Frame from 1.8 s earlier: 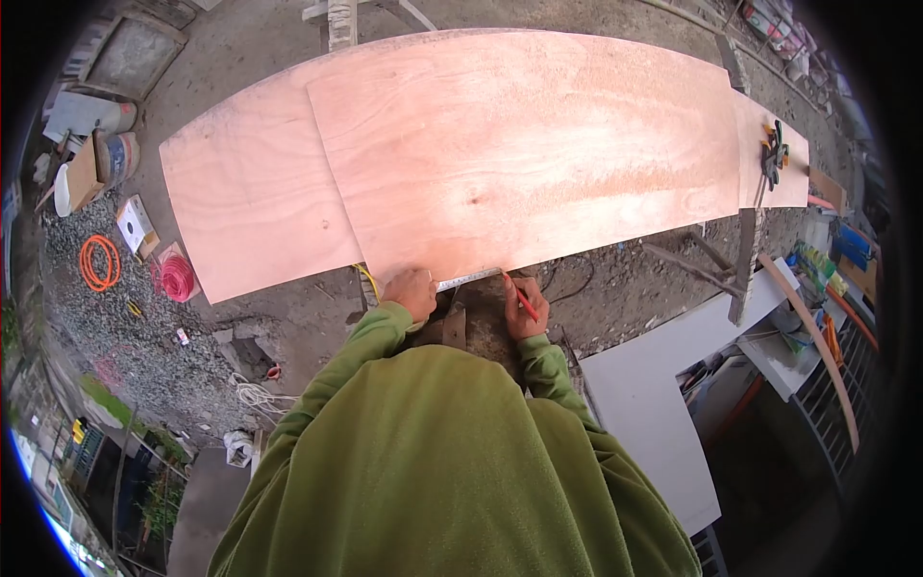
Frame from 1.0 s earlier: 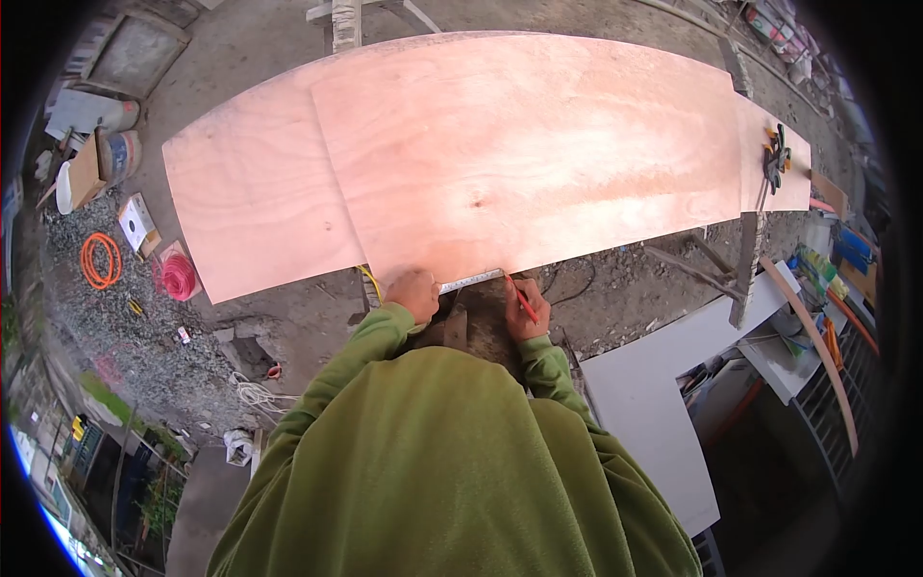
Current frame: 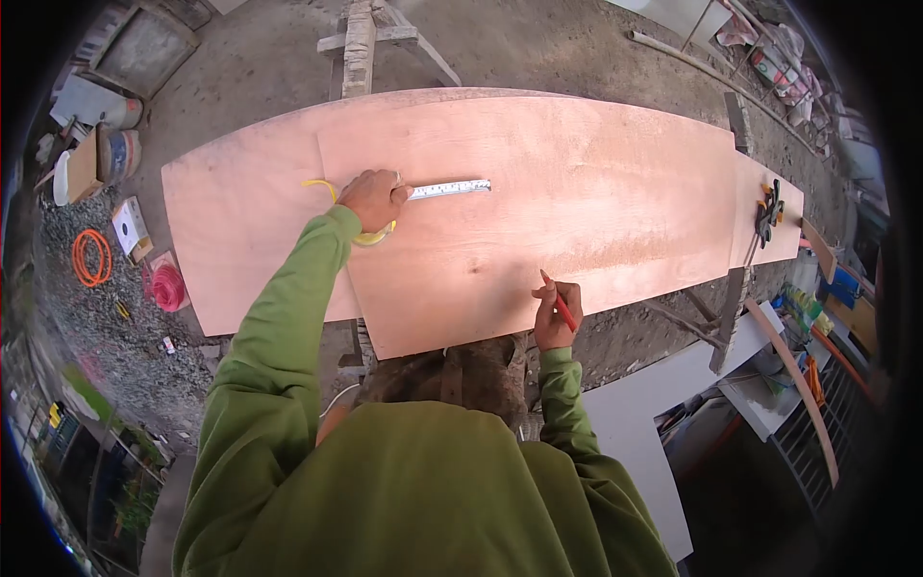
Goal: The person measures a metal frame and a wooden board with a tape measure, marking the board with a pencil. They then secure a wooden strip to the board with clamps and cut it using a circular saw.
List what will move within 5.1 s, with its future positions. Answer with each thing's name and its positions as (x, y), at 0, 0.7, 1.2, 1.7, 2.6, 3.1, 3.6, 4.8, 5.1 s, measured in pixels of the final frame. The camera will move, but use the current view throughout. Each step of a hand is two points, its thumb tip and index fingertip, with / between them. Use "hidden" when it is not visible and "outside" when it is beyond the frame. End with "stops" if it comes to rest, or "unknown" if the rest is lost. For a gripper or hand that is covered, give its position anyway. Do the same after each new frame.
tape measure with yellow strap: (392, 195) (382, 123) (385, 124) (382, 126) (362, 143) (362, 144) (363, 148) (546, 395) (635, 424)
red pencil: (561, 306) (512, 123) (507, 128) (501, 130) (497, 132) (497, 131) (499, 131) (593, 411) (654, 433)
left hand: (408, 191)/(392, 200) (387, 126)/(379, 131) (385, 127)/(380, 126) (391, 116)/(376, 122) (391, 114)/(375, 120) (389, 115)/(374, 122) (389, 117)/(375, 123) (529, 347)/(534, 350) (639, 398)/(635, 396)
right hand: (552, 283)/(550, 289) (492, 105)/(499, 107) (488, 106)/(495, 114) (480, 108)/(487, 114) (479, 110)/(484, 116) (479, 110)/(484, 115) (478, 107)/(486, 116) (587, 411)/(591, 389) (650, 441)/(651, 419)

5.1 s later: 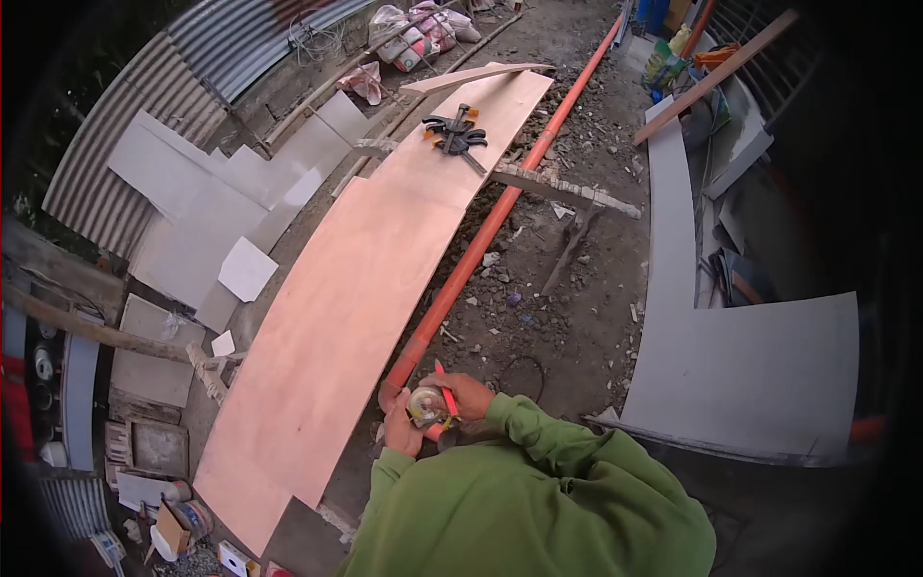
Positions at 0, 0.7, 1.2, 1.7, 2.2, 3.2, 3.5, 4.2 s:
tape measure with yellow strap: (425, 407) (392, 470) (394, 481) (396, 488) (437, 369) hidden hidden hidden
red pencil: (446, 392) (537, 363) (541, 324) (765, 300) (827, 223) hidden hidden hidden
long wooden strip: hidden (750, 289) (750, 289) (750, 289) (750, 289) (750, 289) (761, 286) (777, 262)
left hand: (393, 392)/(416, 390) (380, 463)/(384, 446) (409, 498)/(404, 490) (406, 479)/(397, 470) (450, 375)/(445, 364) (646, 233)/(632, 230) (665, 233)/(655, 230) (676, 229)/(667, 229)
right hand: (426, 405)/(422, 390) (523, 357)/(529, 348) (544, 325)/(535, 327) (745, 317)/(768, 301) (822, 229)/(835, 215) (771, 251)/(768, 255) (736, 268)/(744, 287) (767, 252)/(759, 253)

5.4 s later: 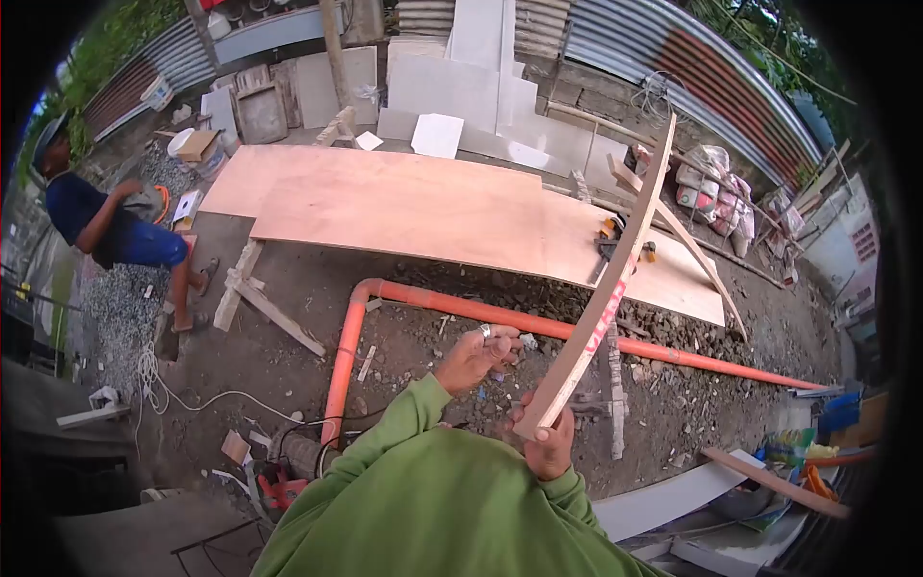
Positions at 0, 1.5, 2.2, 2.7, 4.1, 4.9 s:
wide plywood board: (404, 206) (404, 206) (404, 206) (404, 206) (353, 217) (383, 221)
long wooden strip: (613, 288) (419, 181) (403, 181) (389, 192) (386, 202) (386, 202)
black and yellow bar clamp: (607, 245) (599, 206) (385, 128) stops
left hand: (511, 342)/(516, 333) (405, 253)/(380, 266) (374, 255)/(354, 267) (334, 249)/(326, 261) (266, 298)/(254, 324) (364, 322)/(361, 351)
right hand: (540, 431)/(541, 383) (603, 236)/(603, 240) (491, 247)/(499, 243) (433, 254)/(431, 277) (447, 232)/(448, 247) (447, 191)/(459, 195)

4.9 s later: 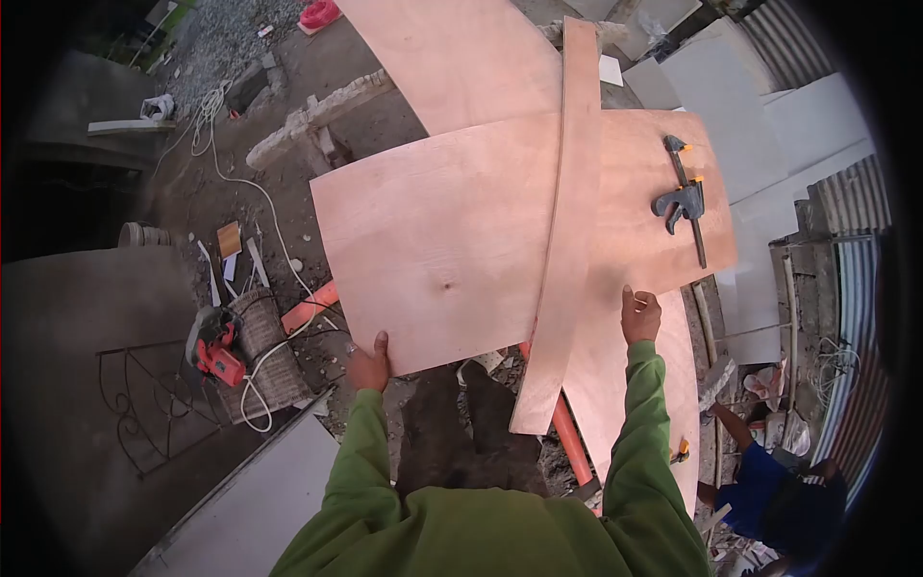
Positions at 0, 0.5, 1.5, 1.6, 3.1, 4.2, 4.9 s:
wide plywood board: (526, 231) (538, 254) (544, 259) (540, 257) (550, 244) (546, 248) (530, 268)
long wooden strip: (573, 231) (587, 234) (595, 222) (593, 217) (500, 248) stops
black and yellow bar clamp: (685, 201) (685, 201) (685, 201) (685, 201) (686, 182) (651, 246) (584, 277)
left hand: (384, 334)/(361, 346) (435, 398)/(422, 396) (396, 310)/(382, 308) (395, 301)/(381, 300) (499, 370)/(477, 331) (486, 370)/(473, 346) (396, 359)/(367, 357)
right hand: (626, 289)/(632, 299) (565, 330)/(608, 305) (576, 316)/(623, 312) (579, 316)/(622, 309) (661, 189)/(679, 179) (615, 278)/(642, 282) (599, 272)/(596, 293)

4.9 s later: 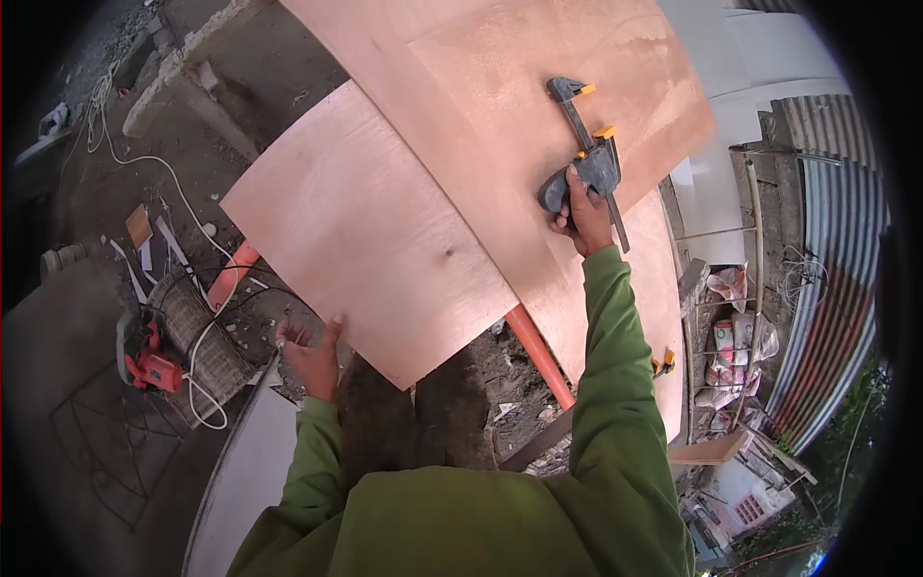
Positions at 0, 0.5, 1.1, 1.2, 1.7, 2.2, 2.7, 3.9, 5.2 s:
wide plywood board: (476, 173) (458, 186) (450, 195) (451, 196) (449, 192) (458, 190) stops
long wooden strip: (447, 151) (447, 151) (447, 151) (447, 151) (447, 151) (443, 240) (447, 237) (455, 221) (436, 194)
black and yellow bar clamp: (594, 169) (569, 188) (557, 207) (560, 210) (614, 252) (626, 362) (596, 355) (559, 319) (559, 330)
left hand: (327, 319)/(293, 325) (322, 326)/(322, 327) (307, 342)/(307, 350) (308, 346)/(310, 350) (351, 391)/(346, 400) (520, 361)/(502, 339) (508, 354)/(500, 341) (496, 340)/(493, 322) (496, 339)/(490, 321)
right hand: (573, 169)/(569, 194) (549, 186)/(548, 215) (529, 207)/(526, 237) (528, 211)/(525, 240) (581, 273)/(579, 291) (603, 386)/(607, 380) (587, 381)/(595, 372) (583, 337)/(588, 327) (582, 347)/(577, 331)

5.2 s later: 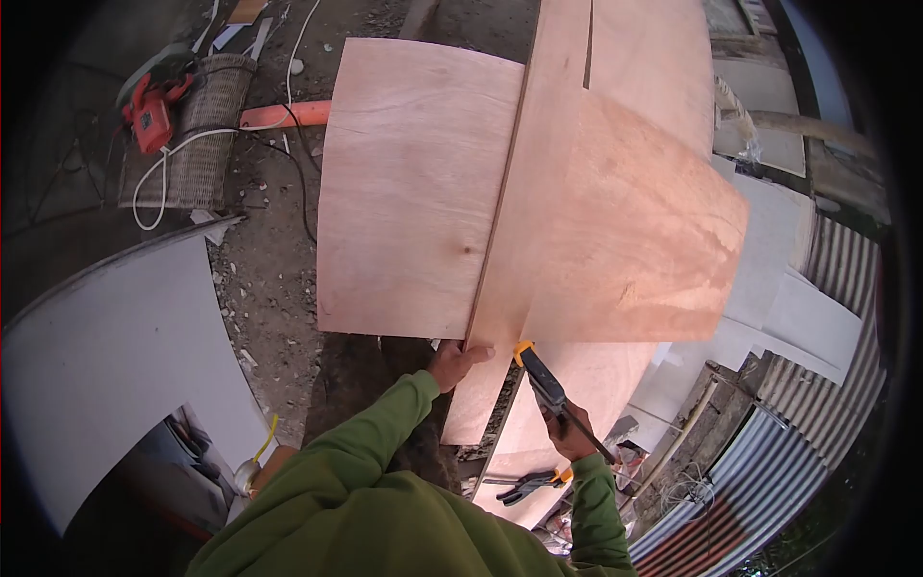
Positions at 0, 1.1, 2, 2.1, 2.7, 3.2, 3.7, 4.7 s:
right hand: (546, 411)/(549, 395) (528, 405)/(535, 399) (534, 399)/(536, 386) (534, 399)/(537, 385) (528, 394)/(533, 383) (527, 388)/(535, 378) (536, 406)/(540, 387) (530, 404)/(542, 394)

